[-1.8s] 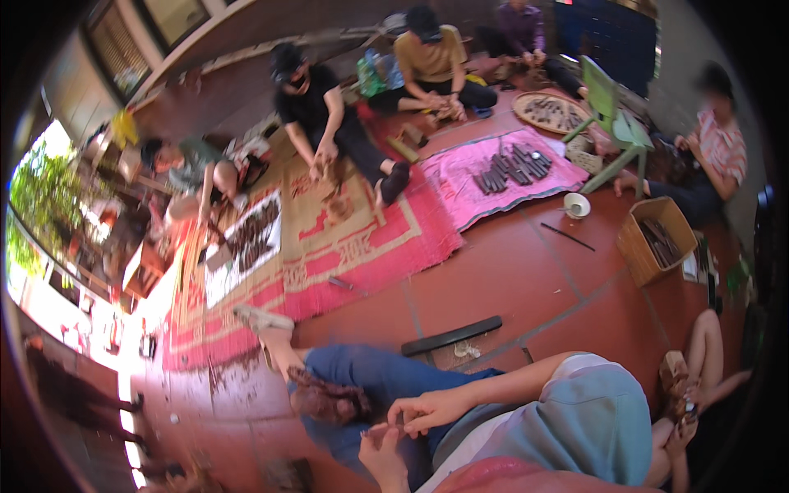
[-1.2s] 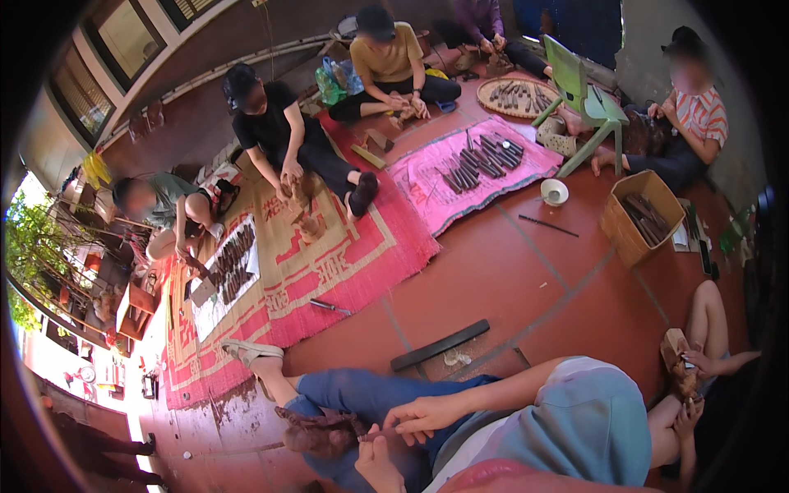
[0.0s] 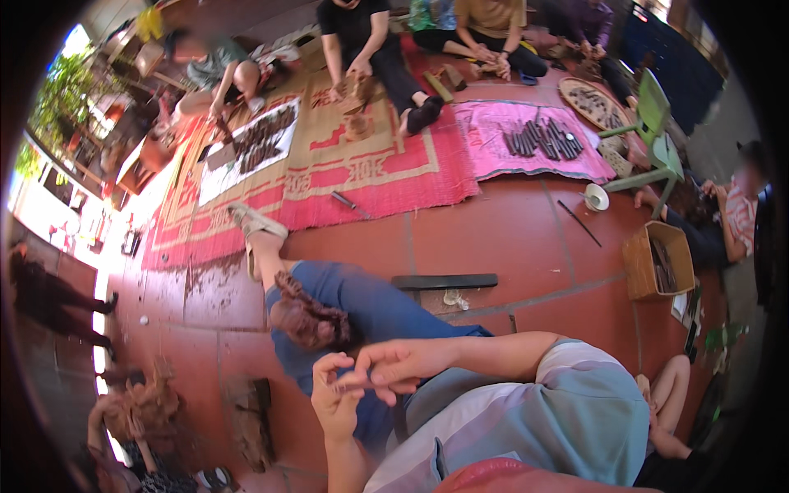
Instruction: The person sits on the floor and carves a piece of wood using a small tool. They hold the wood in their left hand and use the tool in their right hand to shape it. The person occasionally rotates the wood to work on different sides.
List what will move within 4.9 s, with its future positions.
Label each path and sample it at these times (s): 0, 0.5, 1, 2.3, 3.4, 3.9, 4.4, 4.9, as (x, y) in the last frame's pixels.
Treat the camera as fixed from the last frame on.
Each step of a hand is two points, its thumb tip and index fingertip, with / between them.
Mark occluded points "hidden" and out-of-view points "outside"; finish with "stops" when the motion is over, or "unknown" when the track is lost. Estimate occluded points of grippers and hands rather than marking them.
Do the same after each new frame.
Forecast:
small stick-shaped hand tool: (357, 383) (343, 331) (346, 302) (301, 306) (308, 285) (271, 287) (275, 284) (277, 298)
left hand: (365, 389)/(361, 377) (269, 347)/(226, 328) (299, 308)/(272, 293) (260, 311)/(274, 300) (270, 300)/(276, 296) (263, 302)/(270, 302) (264, 297)/(270, 297) (257, 306)/(264, 300)
right hand: (374, 380)/(363, 382) (368, 332)/(357, 330) (368, 310)/(356, 299) (324, 309)/(315, 300) (322, 284)/(323, 278) (305, 288)/(295, 282) (301, 288)/(293, 276) (307, 304)/(300, 297)

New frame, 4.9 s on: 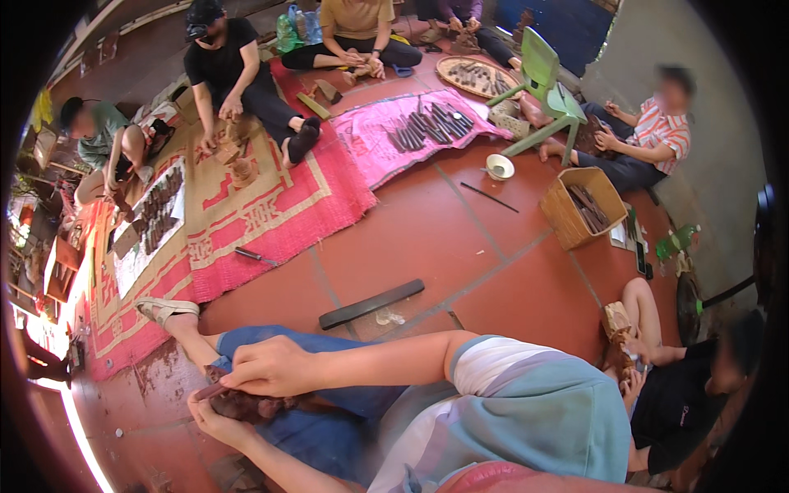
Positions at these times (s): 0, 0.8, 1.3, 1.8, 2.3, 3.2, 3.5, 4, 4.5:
small stick-shaped hand tool: (212, 391) (224, 380) (221, 376) (215, 381) (243, 364) (242, 361) (208, 387) (217, 385) (227, 364)
left hand: (201, 398)/(205, 390) (208, 393)/(213, 387) (212, 388)/(216, 382) (214, 387)/(220, 382) (210, 388)/(214, 382) (209, 391)/(213, 383) (208, 392)/(209, 383) (204, 393)/(205, 384) (199, 393)/(205, 386)
right hand: (241, 386)/(232, 382) (251, 374)/(243, 372) (246, 368)/(238, 369) (241, 370)/(232, 369) (262, 357)/(254, 359) (261, 352)/(252, 353) (239, 368)/(231, 367) (240, 371)/(234, 367) (248, 362)/(245, 358)

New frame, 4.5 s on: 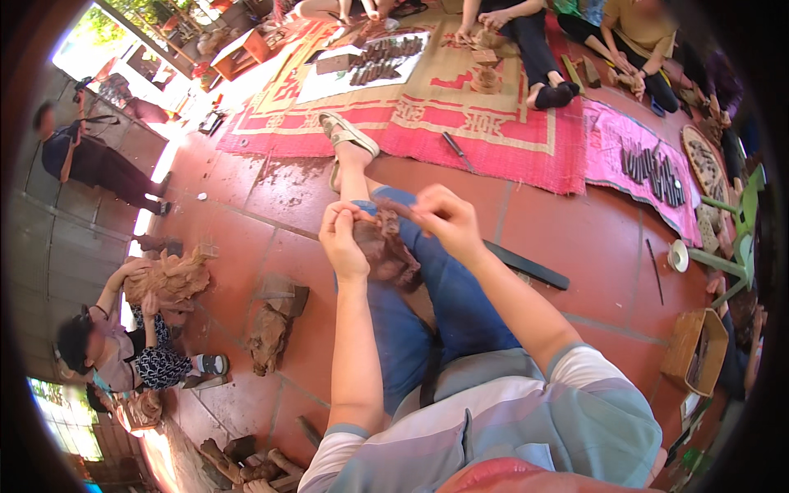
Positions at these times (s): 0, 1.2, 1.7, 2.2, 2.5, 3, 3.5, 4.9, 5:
small stick-shaped hand tool: (397, 207) (382, 209) (385, 212) (402, 214) (416, 200) (385, 212) (389, 212) (431, 203) (387, 207)
left hand: (343, 210)/(354, 209) (346, 211)/(360, 213) stops
right hand: (417, 220)/(418, 215) (417, 219)/(415, 206) (415, 219)/(412, 215) (421, 220)/(418, 216) (433, 209)/(431, 204) (413, 214)/(408, 213) (414, 219)/(408, 215) (453, 213)/(450, 206) (418, 215)/(412, 207)

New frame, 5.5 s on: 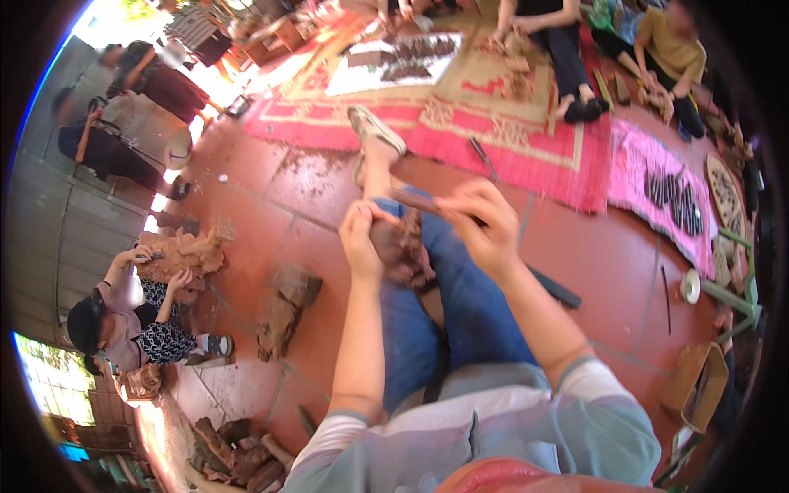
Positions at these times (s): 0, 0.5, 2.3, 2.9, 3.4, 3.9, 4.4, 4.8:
dark reddish wooden carving: (402, 249) (401, 252) (405, 247) (415, 247) (404, 255) (402, 250) (403, 248) (391, 217)
small stick-shaped hand tool: (418, 201) (392, 213) (425, 224) (442, 238) (420, 210) (415, 221) (436, 225) (484, 212)
left hand: (365, 209)/(377, 215) (359, 209)/(374, 215) (357, 210)/(371, 218) (398, 221)/(391, 217) (394, 215)/(391, 215) (378, 224)/(387, 224) (366, 209)/(383, 211) (351, 160)/(362, 159)
right hand: (445, 211)/(441, 201) (435, 219)/(428, 211) (442, 233)/(440, 225) (462, 242)/(460, 237) (449, 218)/(444, 210) (443, 229)/(439, 225) (451, 238)/(446, 232) (494, 227)/(492, 222)

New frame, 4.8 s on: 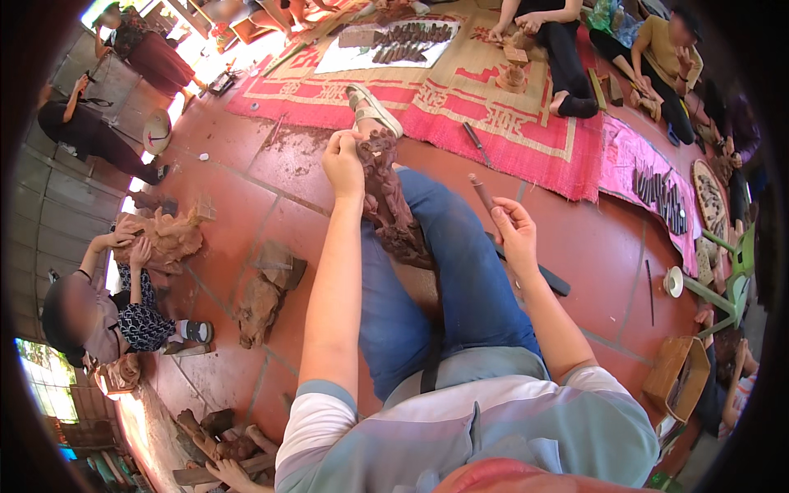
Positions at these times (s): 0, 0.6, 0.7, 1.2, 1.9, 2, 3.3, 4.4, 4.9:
small stick-shaped hand tool: (483, 195) (468, 117) (431, 132) (403, 153) (466, 117) (449, 126) (418, 182) (388, 145) (388, 151)
left hand: (349, 137)/(361, 136) (344, 132)/(358, 136) (343, 135)/(357, 139) (335, 135)/(349, 138) (343, 147)/(359, 149) (341, 147)/(357, 149) (331, 151)/(349, 147) (335, 155)/(355, 152) (339, 151)/(358, 150)
right hand: (494, 210)/(491, 205) (470, 128)/(469, 124) (453, 144)/(453, 139) (426, 155)/(426, 146) (475, 124)/(474, 122) (460, 139)/(462, 135) (419, 192)/(415, 188) (397, 167)/(396, 158) (399, 169)/(400, 159)

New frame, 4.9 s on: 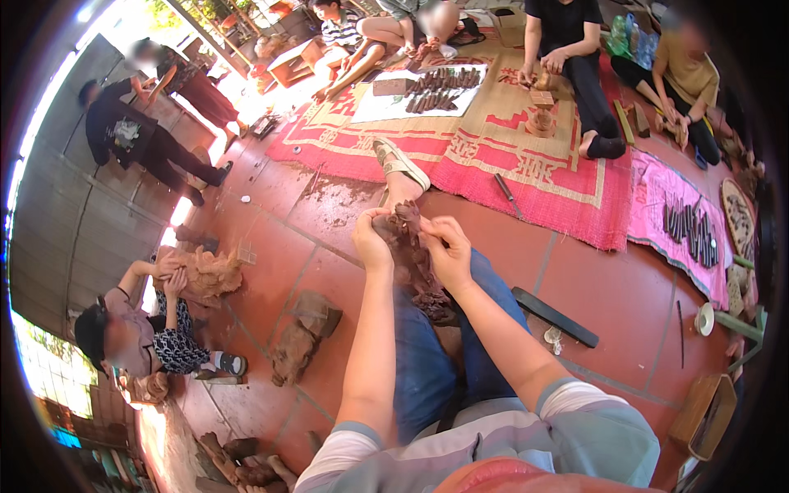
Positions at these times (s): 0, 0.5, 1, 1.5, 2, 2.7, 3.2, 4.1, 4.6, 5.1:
small stick-shaped hand tool: (412, 216) (426, 219) (438, 219) (432, 211) (433, 202) (421, 236) (433, 234) (461, 196) (459, 210) (443, 232)
left hand: (367, 214)/(385, 212) (366, 217)/(384, 215) (364, 214)/(382, 212) (359, 217)/(377, 212) (361, 223)/(379, 220) (361, 218)/(380, 213) (359, 219)/(374, 214) (382, 209)/(396, 213) (375, 216)/(391, 220) (373, 220)/(392, 223)
right hand: (423, 233)/(424, 223) (441, 236)/(439, 227) (452, 228)/(451, 219) (445, 227)/(444, 218) (442, 224)/(443, 213) (428, 246)/(426, 243) (442, 241)/(438, 238) (470, 208)/(468, 203) (471, 216)/(469, 209) (464, 233)/(461, 227)

